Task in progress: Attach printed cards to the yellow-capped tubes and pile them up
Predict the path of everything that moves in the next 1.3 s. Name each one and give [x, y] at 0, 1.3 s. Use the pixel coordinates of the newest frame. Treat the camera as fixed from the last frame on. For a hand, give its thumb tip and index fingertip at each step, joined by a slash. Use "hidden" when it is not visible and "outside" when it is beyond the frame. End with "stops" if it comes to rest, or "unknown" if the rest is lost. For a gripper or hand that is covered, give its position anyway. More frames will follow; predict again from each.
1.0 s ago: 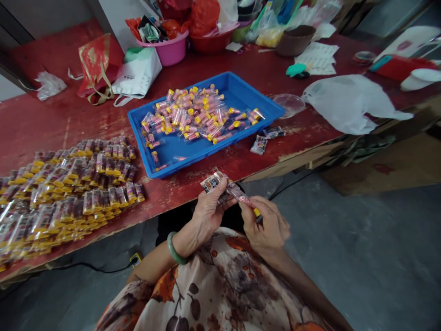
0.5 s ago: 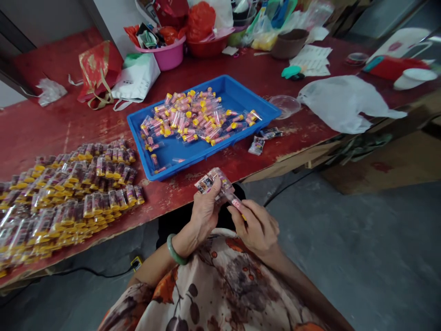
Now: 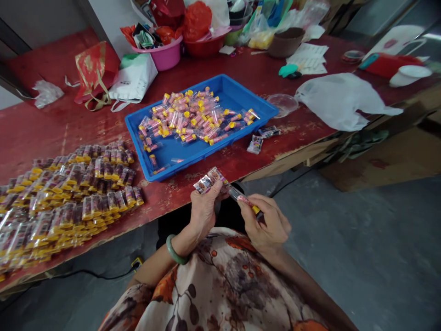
right hand: [242, 201]/[246, 201] [236, 215]/[238, 210]

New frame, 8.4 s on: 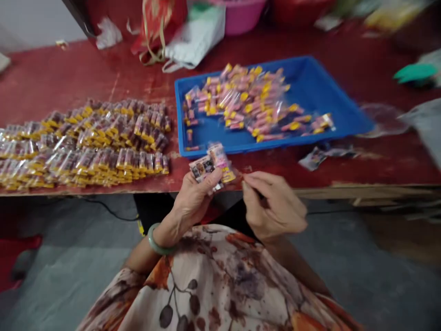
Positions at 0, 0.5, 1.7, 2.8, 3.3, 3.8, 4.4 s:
stack of printed card sleeves: [202, 168] [202, 173] [220, 180] hidden hidden [86, 139] [191, 165]
yellow-capped pink tube: [221, 162] [218, 170] [238, 177] hidden hidden hidden hidden
left hand: [224, 176]/[222, 170] [221, 177]/[221, 173] [240, 183]/[239, 183] unknown
right hand: [246, 189]/[242, 187] [231, 185]/[228, 178] [245, 197]/[244, 188] unknown

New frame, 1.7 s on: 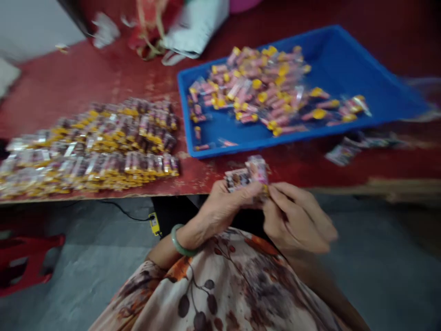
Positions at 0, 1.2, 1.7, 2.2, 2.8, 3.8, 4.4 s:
stack of printed card sleeves: [238, 179] hidden hidden [90, 141] [203, 162] [222, 169] [230, 173]
yellow-capped pink tube: hidden hidden hidden hidden [241, 183] [261, 188] [264, 194]

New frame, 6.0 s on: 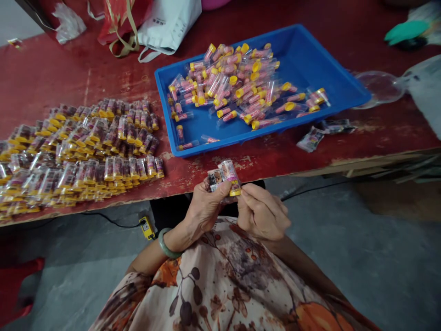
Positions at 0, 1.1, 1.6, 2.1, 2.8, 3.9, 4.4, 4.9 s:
stack of printed card sleeves: [216, 179] [200, 181] [16, 167] [40, 139] [129, 150] [148, 168] [42, 137] hidden
yellow-capped pink tube: [231, 177] [211, 178] [34, 156] [66, 131] [150, 147] [167, 169] [70, 133] hidden
left hand: [233, 182]/[228, 181] [215, 180]/[215, 177] [41, 155]/[46, 157] [68, 140]/[70, 144] [151, 156]/[150, 163] [165, 174]/[166, 175] [77, 133]/[77, 146] [84, 108]/[75, 109]

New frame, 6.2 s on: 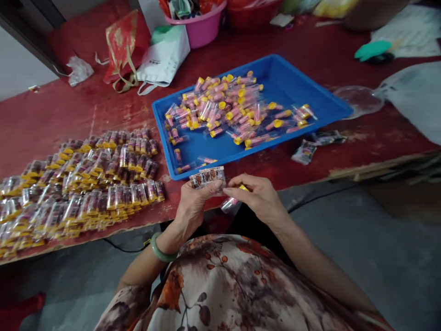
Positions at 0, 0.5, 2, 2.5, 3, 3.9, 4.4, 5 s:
stack of printed card sleeves: [208, 177] [205, 182] [201, 198] [176, 212] [148, 226] [178, 213] [178, 211] [189, 219]
yellow-capped pink tube: [234, 198] [243, 192] hidden hidden [167, 239] [189, 205] [191, 205] [201, 218]
left hand: [223, 182]/[215, 175] [217, 180]/[212, 176] [214, 194]/[214, 184] unknown
right hand: [227, 189]/[228, 193] [244, 190]/[239, 186] unknown

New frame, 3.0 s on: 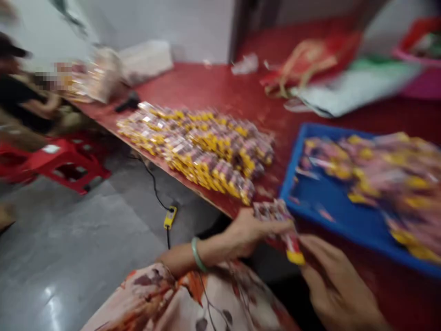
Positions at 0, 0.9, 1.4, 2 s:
stack of printed card sleeves: [267, 212] [310, 233] [310, 231] [325, 251]
yellow-capped pink tube: [291, 243] [336, 241] [338, 242] [358, 269]
left hand: [299, 230]/[290, 224] [341, 249]/[330, 248] [346, 251]/[337, 252] [364, 279]/[360, 282]
right hand: [285, 251]/[278, 233] [352, 269]/[359, 263] [345, 271]/[362, 261] [367, 263]/[366, 242]

